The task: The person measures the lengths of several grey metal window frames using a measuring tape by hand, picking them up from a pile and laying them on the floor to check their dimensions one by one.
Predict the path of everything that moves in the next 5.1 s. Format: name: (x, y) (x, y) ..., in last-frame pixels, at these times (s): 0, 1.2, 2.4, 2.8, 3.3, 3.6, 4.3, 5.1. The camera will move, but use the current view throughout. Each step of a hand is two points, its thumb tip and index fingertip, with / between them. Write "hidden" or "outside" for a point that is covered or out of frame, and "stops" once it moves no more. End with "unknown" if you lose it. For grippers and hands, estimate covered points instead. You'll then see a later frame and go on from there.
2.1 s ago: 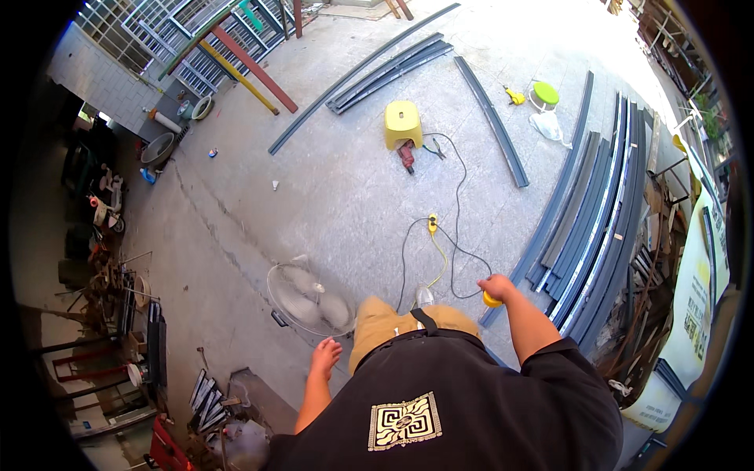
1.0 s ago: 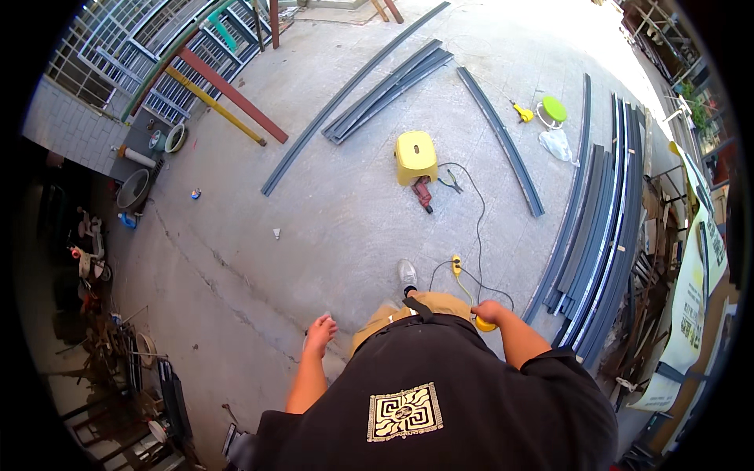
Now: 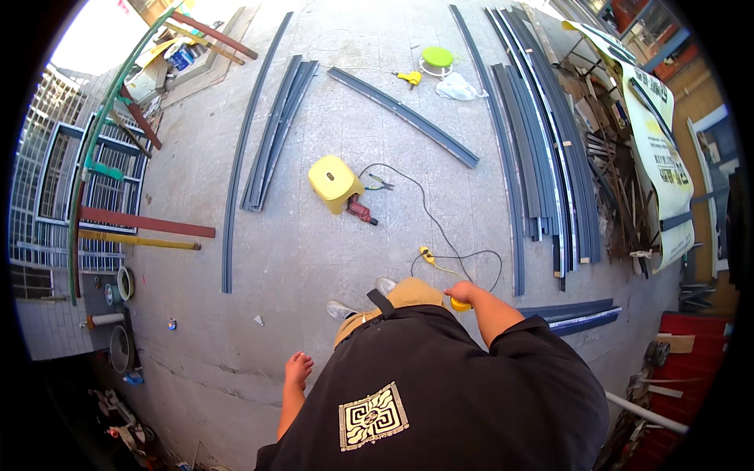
left hand: (303, 351)/(303, 349) (311, 312)/(311, 311) (314, 313)/(313, 311) (313, 316)/(312, 313) (315, 316)/(314, 314) (315, 319)/(314, 317) (315, 319)/(314, 316) (300, 298)/(301, 296)
right hand: (442, 292)/(454, 291) (451, 296)/(459, 301) (450, 295)/(457, 300) (451, 293)/(459, 300) (450, 293)/(458, 299) (450, 295)/(458, 301) (447, 290)/(455, 295) (440, 301)/(435, 316)

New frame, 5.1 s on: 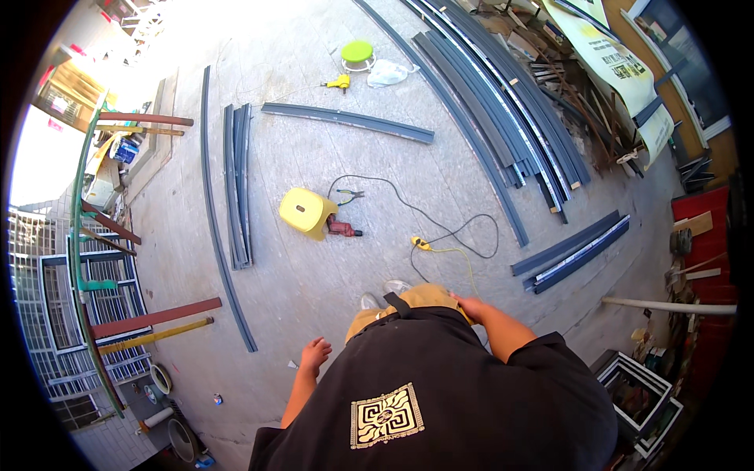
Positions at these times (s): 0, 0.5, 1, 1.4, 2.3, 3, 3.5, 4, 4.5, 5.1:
yellow tape measure: hidden hidden hidden hidden hidden hidden (415, 340) (410, 348) (402, 353) (423, 364)
left hand: (323, 338)/(323, 335) (307, 328)/(308, 326) (317, 307)/(317, 303) (338, 285)/(337, 280) (337, 217)/(336, 217) (346, 222)/(346, 220) (322, 233)/(322, 232) (342, 222)/(342, 220) (344, 227)/(343, 223) (374, 236)/(371, 234)
right hand: (451, 291)/(452, 305) (440, 319)/(433, 332) (450, 336)/(442, 346) (465, 311)/(459, 323) (407, 334)/(399, 341) (399, 340)/(396, 345) (422, 316)/(412, 325) (417, 325)/(406, 333) (413, 332)/(399, 336) (435, 343)/(422, 350)

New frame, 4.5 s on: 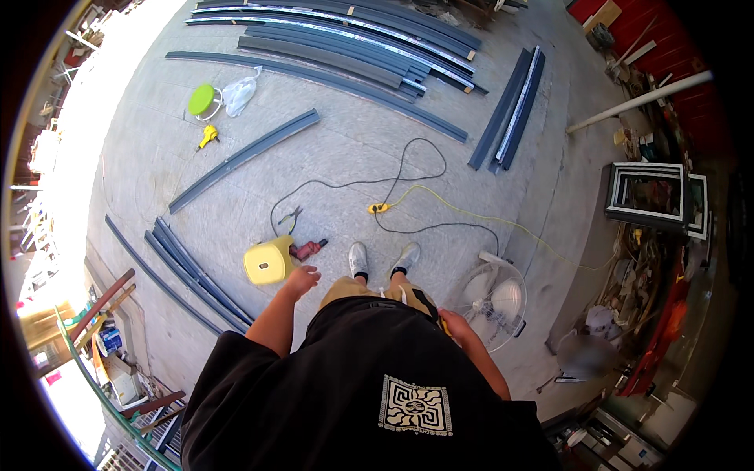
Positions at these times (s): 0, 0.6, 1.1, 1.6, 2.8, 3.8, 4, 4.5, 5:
yellow tape measure: (445, 326) (467, 323) (432, 342) hidden hidden (375, 436) (406, 449) (408, 467) hidden
left hand: (320, 274)/(316, 268) (348, 264)/(344, 261) (332, 239)/(330, 235) (289, 244)/(291, 242) (352, 301)/(349, 295) (467, 370)/(464, 368) (469, 387)/(470, 386) (489, 440)/(488, 436) outside
right hand: (440, 305)/(432, 314) (463, 301)/(458, 312) (440, 319)/(433, 327) (384, 340)/(378, 342) (382, 405)/(372, 405) (393, 432)/(383, 432) (418, 449)/(409, 445) (419, 464)/(411, 462) outside

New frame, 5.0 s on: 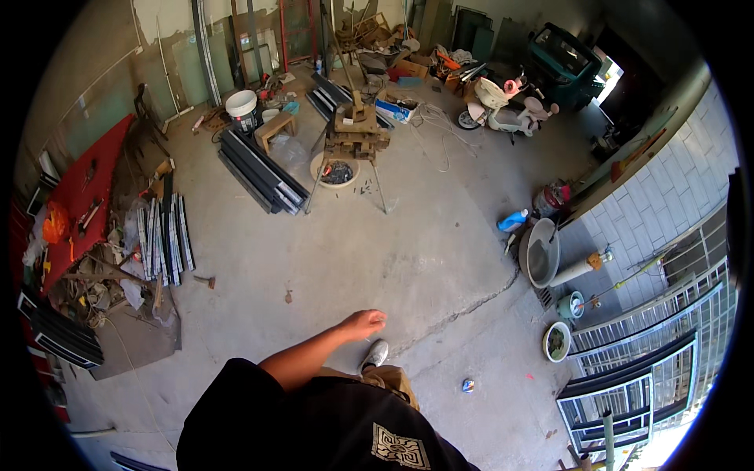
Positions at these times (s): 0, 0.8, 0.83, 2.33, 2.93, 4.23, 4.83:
yellow tape measure: hidden hidden hidden (444, 74) (476, 61) (436, 101) (417, 93)
left hand: (384, 327)/(386, 320) (439, 188)/(438, 191) (441, 181)/(440, 183) (431, 69)/(428, 72) (373, 52)/(366, 55) (378, 107)/(366, 112) (387, 101)/(376, 111)
right hand: (419, 423)/(419, 432) (491, 275)/(487, 288) (495, 271)/(491, 284) (440, 73)/(440, 82) (481, 90)/(485, 94) (432, 101)/(432, 103) (412, 93)/(412, 95)

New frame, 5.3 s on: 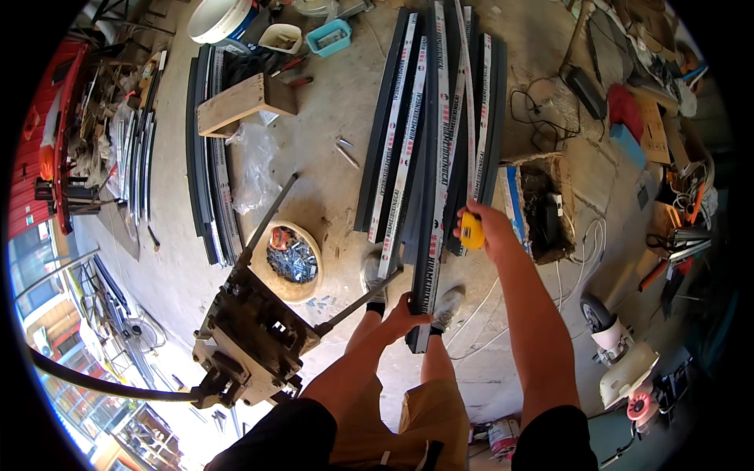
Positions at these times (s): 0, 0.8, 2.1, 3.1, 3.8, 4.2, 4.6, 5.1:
yellow tape measure: (471, 231) (449, 209) (450, 368) (425, 326) (419, 273) (435, 301) (463, 352) (520, 460)
grey metal window frame profile: (437, 171) (425, 180) (464, 241) (411, 161) (395, 187) (401, 176) (422, 155) (408, 416)
grey metal window frame profile: (464, 130) (464, 130) (464, 130) (464, 130) (464, 130) (437, 166) (495, 147) (537, 250)
left hand: (432, 316)/(415, 295) (429, 317)/(410, 295) (451, 281)/(440, 272) (361, 267)/(376, 265) (368, 270)/(387, 266) (375, 266)/(375, 254) (393, 274)/(391, 255) (406, 447)/(408, 395)
right hand: (471, 198)/(464, 211) (448, 184)/(443, 193) (459, 343)/(452, 355) (424, 303)/(432, 305) (411, 250)/(412, 247) (424, 270)/(440, 271) (499, 296)/(519, 296) (518, 442)/(513, 427)

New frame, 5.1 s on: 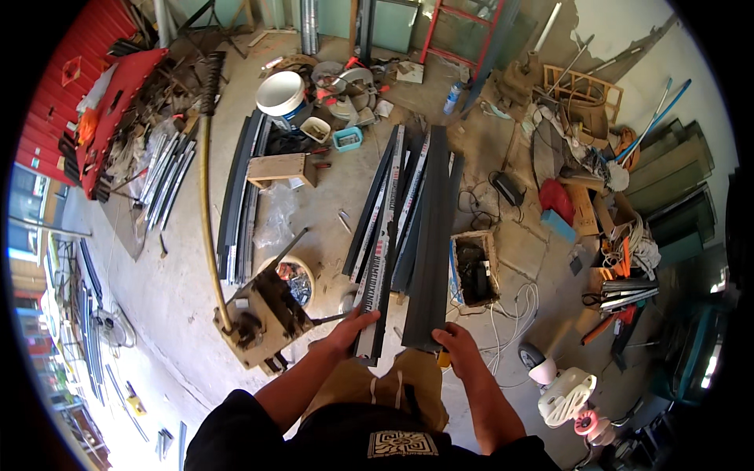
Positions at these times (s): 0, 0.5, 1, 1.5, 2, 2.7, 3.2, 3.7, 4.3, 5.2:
yellow tape measure: (444, 357) (486, 433) outside outside outside outside (144, 447) (102, 397) (77, 367) (52, 303)
grey metal window frame profile: (382, 241) (409, 375) outside outside outside outside (139, 439) (108, 405) (81, 372) (56, 315)
grey metal window frame profile: (431, 235) (440, 358) (433, 431) outside outside (209, 439) (156, 408) (119, 382) (94, 351) (70, 297)
left hand: (375, 310)/(376, 303) (421, 412)/(435, 404) outside outside outside outside (138, 442)/(145, 438) (107, 406)/(111, 400) (81, 374)/(83, 370) (55, 315)/(58, 312)
right hand: (436, 331)/(434, 330) (470, 416)/(464, 415) outside outside outside outside (136, 438)/(144, 439) (100, 396)/(106, 397) (77, 365)/(81, 367) (53, 304)/(56, 305)

